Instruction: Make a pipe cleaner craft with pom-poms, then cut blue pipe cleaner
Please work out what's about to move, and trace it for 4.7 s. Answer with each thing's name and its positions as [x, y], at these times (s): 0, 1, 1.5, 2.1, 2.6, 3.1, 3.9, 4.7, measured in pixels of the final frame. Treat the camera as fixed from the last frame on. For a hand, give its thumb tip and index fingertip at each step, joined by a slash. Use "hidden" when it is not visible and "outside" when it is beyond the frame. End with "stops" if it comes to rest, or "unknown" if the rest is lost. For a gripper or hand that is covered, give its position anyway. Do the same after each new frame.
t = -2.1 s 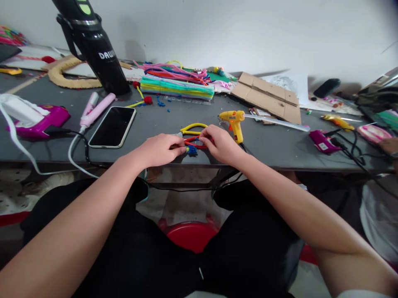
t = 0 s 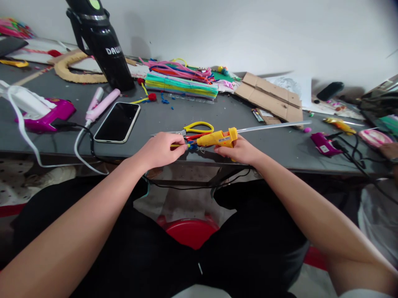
yellow hot glue gun: [221, 138] [223, 139] [240, 125] [243, 123] stops
right hand: [215, 151]/[212, 148] [217, 150]/[213, 147] [230, 133]/[234, 136] [241, 136]/[253, 136] [213, 137]/[214, 139] [203, 138]/[205, 140] [207, 136]/[207, 136] [205, 142]/[204, 144]

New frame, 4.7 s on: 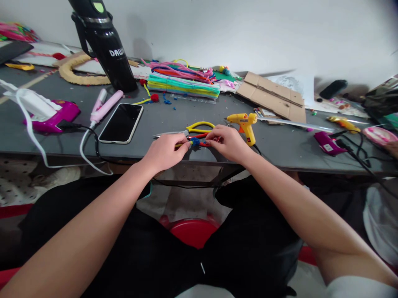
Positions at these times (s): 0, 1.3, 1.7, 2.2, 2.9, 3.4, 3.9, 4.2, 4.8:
blue pipe cleaner flower with yellow stem: [195, 143] [195, 142] [195, 142] [195, 143] [197, 144] [199, 141] [197, 139] [196, 138] [190, 136]
left hand: [191, 144]/[185, 151] [192, 145]/[189, 148] [192, 145]/[188, 148] [191, 145]/[189, 148] [192, 146]/[189, 149] [194, 144]/[193, 146] [193, 140]/[191, 146] [193, 140]/[194, 143] [191, 140]/[195, 140]
right hand: [208, 141]/[207, 144] [200, 141]/[201, 143] [199, 142]/[202, 143] [199, 142]/[202, 144] [206, 140]/[202, 133] [199, 146]/[196, 138] [199, 147]/[194, 137] [199, 144]/[195, 136] [197, 145]/[191, 131]

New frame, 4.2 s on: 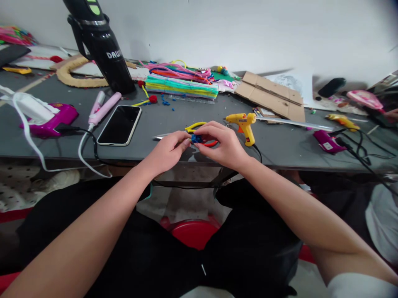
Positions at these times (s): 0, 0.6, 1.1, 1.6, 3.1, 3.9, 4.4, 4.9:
blue pipe cleaner flower with yellow stem: [195, 139] [189, 137] [187, 128] [178, 124] [138, 104] [183, 109] [185, 113] [180, 114]
left hand: [192, 141]/[194, 144] [190, 141]/[194, 141] [189, 138]/[190, 142] [179, 134]/[178, 148] [138, 110]/[146, 116] [186, 117]/[184, 126] [190, 120]/[188, 130] [179, 118]/[182, 127]
right hand: [198, 145]/[194, 137] [196, 146]/[189, 133] [202, 136]/[197, 132] [216, 120]/[216, 122] [164, 88]/[163, 92] [188, 120]/[189, 123] [196, 119]/[193, 124] [199, 118]/[197, 121]

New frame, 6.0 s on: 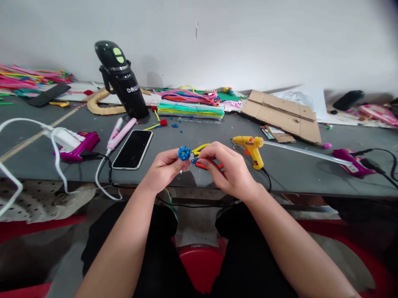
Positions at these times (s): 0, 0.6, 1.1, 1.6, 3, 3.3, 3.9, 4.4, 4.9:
yellow hot glue gun: [250, 145] [250, 145] [250, 145] [250, 145] [250, 145] [250, 145] [250, 145] [251, 145] [230, 157]
blue pipe cleaner flower with yellow stem: [184, 153] [193, 150] [196, 151] [193, 153] [190, 150] [187, 149] [189, 148] stops
small blue pipe cleaner piece: [195, 160] [197, 156] hidden hidden hidden [213, 159] hidden hidden hidden
left hand: [187, 163]/[187, 166] [190, 156]/[191, 165] [190, 157]/[192, 166] [190, 158]/[191, 165] [189, 155]/[188, 161] [187, 154]/[188, 159] [189, 153]/[188, 159] stops
right hand: [204, 162]/[200, 163] [204, 158]/[202, 159] [203, 156]/[202, 156] [204, 156]/[200, 157] [209, 151]/[215, 155] [213, 153]/[214, 150] [269, 154]/[271, 156] [247, 157]/[250, 157] [220, 167]/[219, 167]

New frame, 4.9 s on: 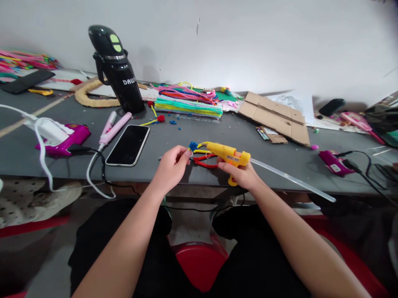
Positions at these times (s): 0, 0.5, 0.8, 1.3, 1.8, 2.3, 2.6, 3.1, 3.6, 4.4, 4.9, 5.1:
yellow hot glue gun: [229, 155] [223, 160] [223, 160] [223, 160] [225, 159] [242, 143] [248, 140] stops
right hand: [220, 165]/[219, 164] [215, 171]/[214, 171] [215, 171]/[214, 172] [215, 171]/[211, 170] [216, 170]/[208, 164] [234, 150]/[237, 152] [239, 144]/[245, 149] [255, 150]/[262, 157] [227, 166]/[221, 156] [211, 146]/[212, 145] [206, 151]/[206, 148] [204, 150]/[204, 150]

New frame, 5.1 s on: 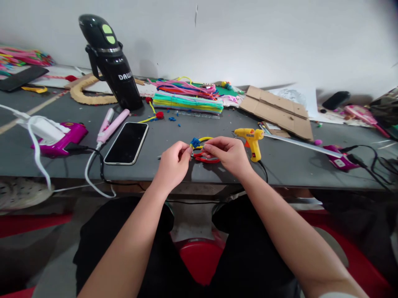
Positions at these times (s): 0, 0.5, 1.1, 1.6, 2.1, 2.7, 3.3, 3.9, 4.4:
blue pipe cleaner flower with yellow stem: [195, 143] [197, 144] [198, 145] [199, 146] [199, 147] [199, 146] [202, 150] [202, 152] [204, 152]
right hand: [205, 147]/[205, 146] [204, 147]/[205, 149] [205, 146]/[204, 148] [205, 145]/[205, 148] [203, 146]/[205, 149] [210, 142]/[208, 138] [202, 158]/[199, 145] [202, 158]/[199, 139] [203, 158]/[200, 151]

